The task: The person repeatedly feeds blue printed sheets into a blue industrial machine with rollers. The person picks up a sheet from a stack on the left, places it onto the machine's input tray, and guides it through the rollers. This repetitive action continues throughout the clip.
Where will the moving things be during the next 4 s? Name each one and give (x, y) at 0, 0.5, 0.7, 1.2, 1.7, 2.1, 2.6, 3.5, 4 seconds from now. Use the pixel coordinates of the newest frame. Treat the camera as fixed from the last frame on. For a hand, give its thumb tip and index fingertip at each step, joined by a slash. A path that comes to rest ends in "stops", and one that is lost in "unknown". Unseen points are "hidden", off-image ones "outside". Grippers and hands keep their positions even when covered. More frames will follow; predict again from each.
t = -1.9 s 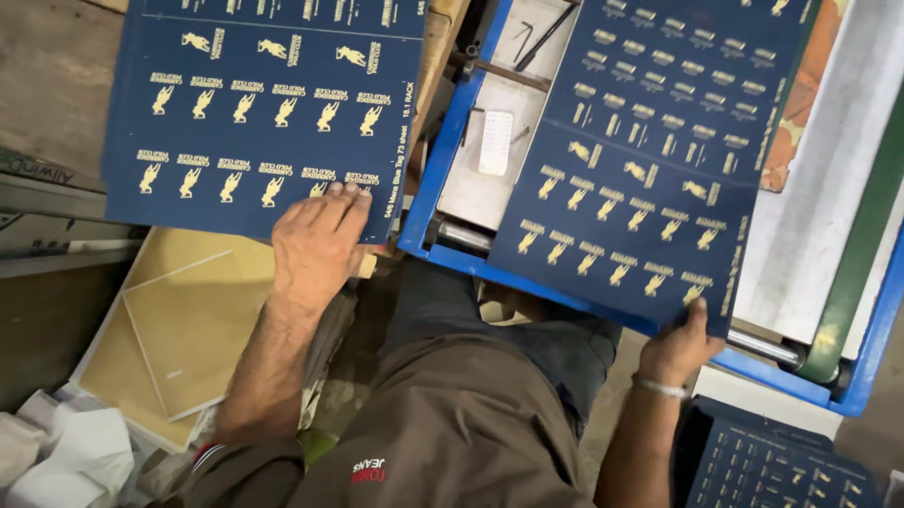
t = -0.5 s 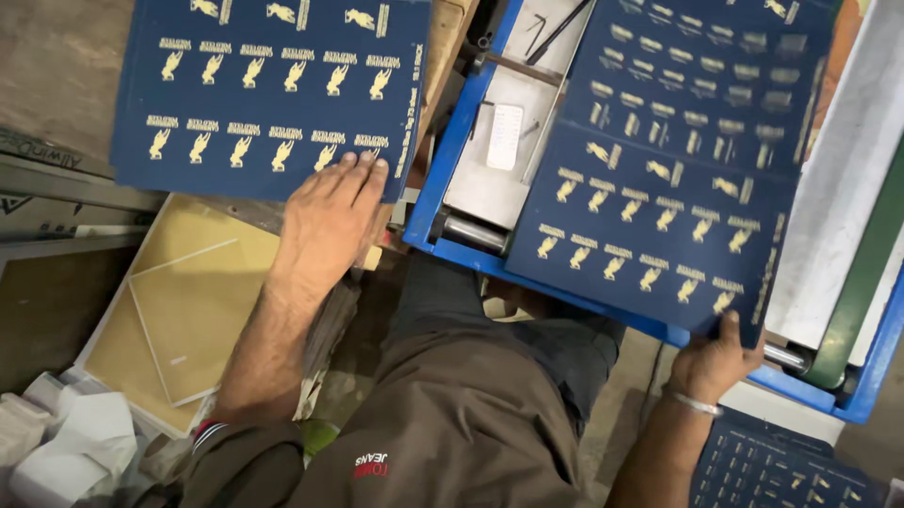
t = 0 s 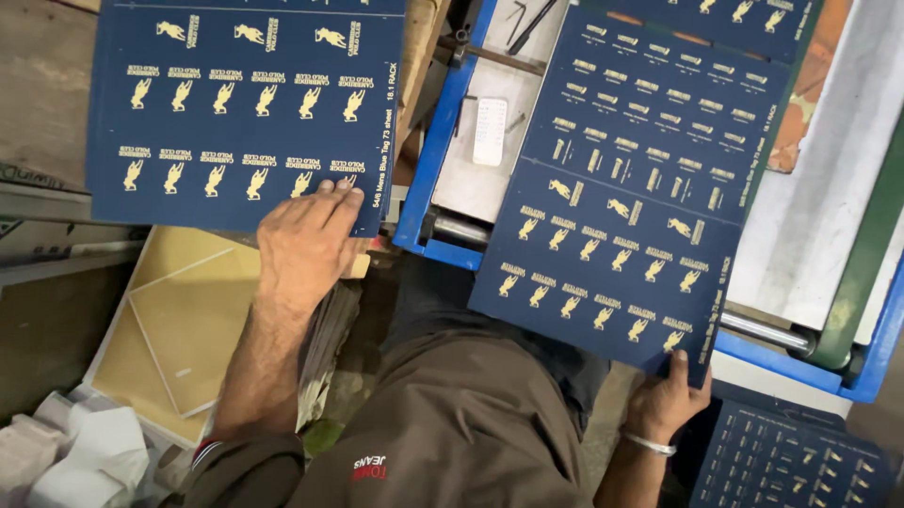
blue printed sheet: (633, 190) (634, 115) (696, 2) (696, 2) (696, 2) (696, 2) (696, 2) hidden hidden
blue printed sheet: (247, 85) (247, 85) (236, 75) (440, 105) (671, 141) (624, 205) (648, 116) (686, 23) (686, 23)
blue printed sheet: hidden hidden hidden (201, 76) (201, 76) (201, 76) (201, 76) (240, 49) (494, 124)
left hand: (354, 231)/(358, 190) (350, 238)/(356, 190) (287, 212)/(290, 165) (503, 325)/(511, 263) (362, 197)/(357, 157) (361, 201)/(359, 166) (358, 212)/(362, 176) (297, 196)/(295, 165) (402, 254)/(388, 198)
right hand: (681, 352)/(694, 337) (679, 269)/(675, 268) (638, 270)/(628, 259) (553, 258)/(549, 232) (716, 294)/(736, 281) (667, 350)/(682, 339) (692, 270)/(704, 263) (562, 242)/(561, 216) (609, 231)/(607, 220)

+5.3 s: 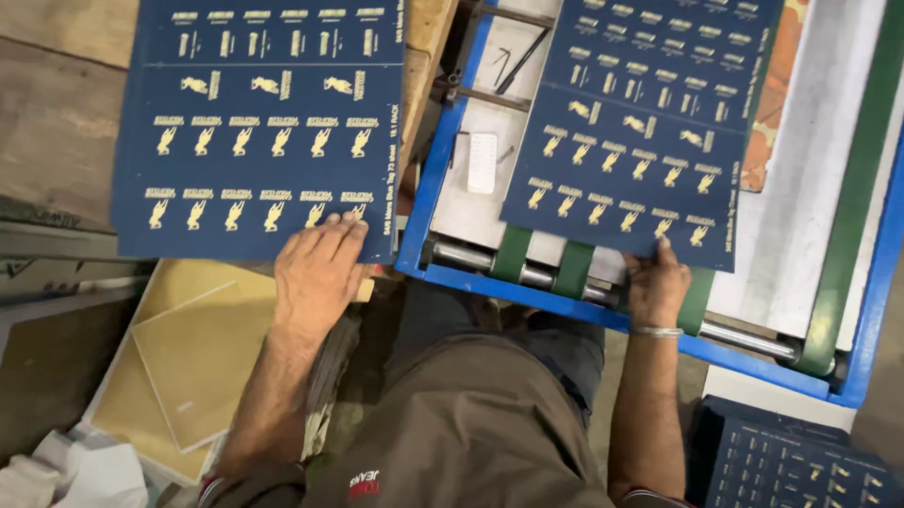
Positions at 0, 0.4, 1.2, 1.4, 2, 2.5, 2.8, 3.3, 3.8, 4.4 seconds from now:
blue printed sheet: (647, 102) (667, 27) (667, 27) (667, 27) hidden hidden hidden hidden hidden hidden
blue printed sheet: (261, 92) (336, 130) (645, 152) (628, 183) (639, 131) (652, 86) (652, 86) (652, 86) (652, 86) hidden
blue printed sheet: hidden (269, 114) (269, 114) (269, 114) (269, 114) (273, 96) (408, 120) (636, 120) (624, 179) (639, 111)
left hand: (359, 261)/(359, 224) (433, 268)/(440, 233) (370, 235)/(363, 201) (371, 246)/(368, 213) (368, 254)/(364, 210) (333, 223)/(341, 183) (503, 296)/(505, 247) (378, 224)/(371, 187) (380, 247)/(373, 201) (372, 254)/(366, 202)
right hand: (666, 239)/(661, 236) (520, 270)/(506, 247) (716, 291)/(730, 287) (690, 329)/(700, 316) (690, 267)/(699, 262) (599, 255)/(587, 240) (513, 252)/(504, 236) (708, 260)/(724, 252) (676, 331)/(690, 318) (661, 255)/(660, 252)

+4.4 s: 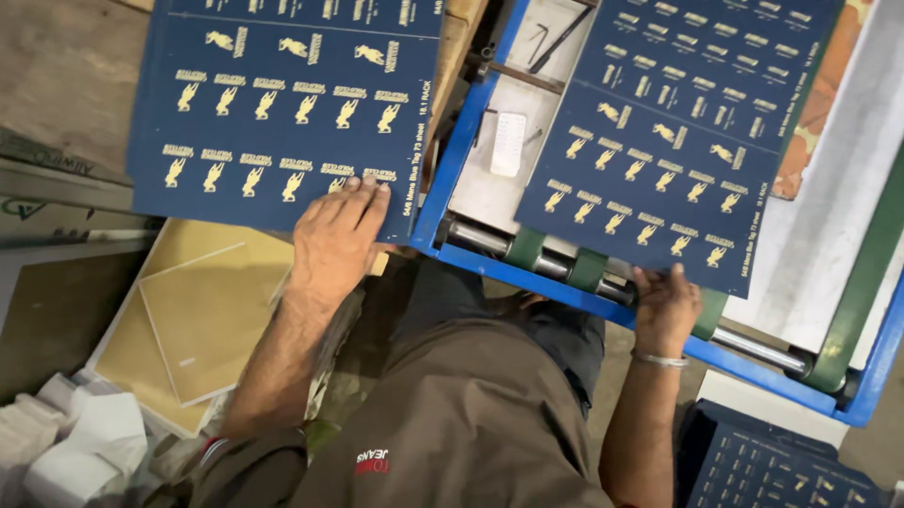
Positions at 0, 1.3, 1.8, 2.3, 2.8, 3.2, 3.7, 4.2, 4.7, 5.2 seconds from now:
blue printed sheet: (675, 116) (751, 23) (751, 23) hidden hidden hidden hidden hidden hidden hidden
blue printed sheet: (285, 87) (674, 166) (661, 186) (681, 112) (743, 31) (743, 31) (743, 31) (743, 31) hidden hidden
blue printed sheet: hidden (296, 86) (296, 86) (293, 88) (416, 121) (617, 125) (662, 187) (669, 151) (657, 92) (657, 92)
blue printed sheet: hidden hidden hidden hidden (301, 94) (301, 94) (301, 94) (301, 94) (308, 107) (430, 110)
left hand: (385, 242)/(383, 189) (393, 231)/(395, 186) (390, 225)/(392, 187) (365, 236)/(371, 188) (523, 297)/(531, 244) (402, 220)/(400, 175) (393, 211)/(397, 178) (397, 229)/(403, 199) (364, 199)/(357, 167) (521, 267)/(533, 220)
right hand: (678, 266)/(677, 263) (731, 316)/(738, 308) (699, 343)/(710, 333) (690, 263)/(682, 265) (551, 252)/(538, 234) (725, 280)/(735, 262) (717, 348)/(724, 334) (733, 310)/(737, 294) (632, 268)/(619, 255) (546, 246)/(527, 219)

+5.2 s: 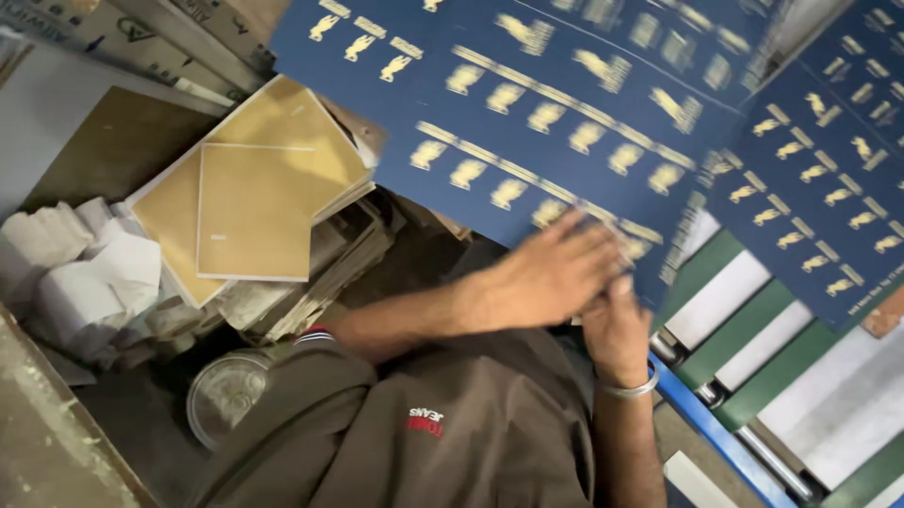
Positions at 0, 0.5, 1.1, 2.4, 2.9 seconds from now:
blue printed sheet: (579, 99) (750, 246) (755, 236) outside outside
blue printed sheet: (353, 42) (353, 42) (353, 42) (691, 162) (812, 251)
left hand: (593, 287)/(629, 248) (517, 183)/(537, 146) (479, 202)/(499, 161) (529, 243)/(540, 184) (501, 198)/(520, 171)
right hand: (626, 278)/(613, 243) (797, 396)/(776, 368) (726, 397)/(736, 397) (739, 337)/(758, 320) (761, 412)/(773, 405)

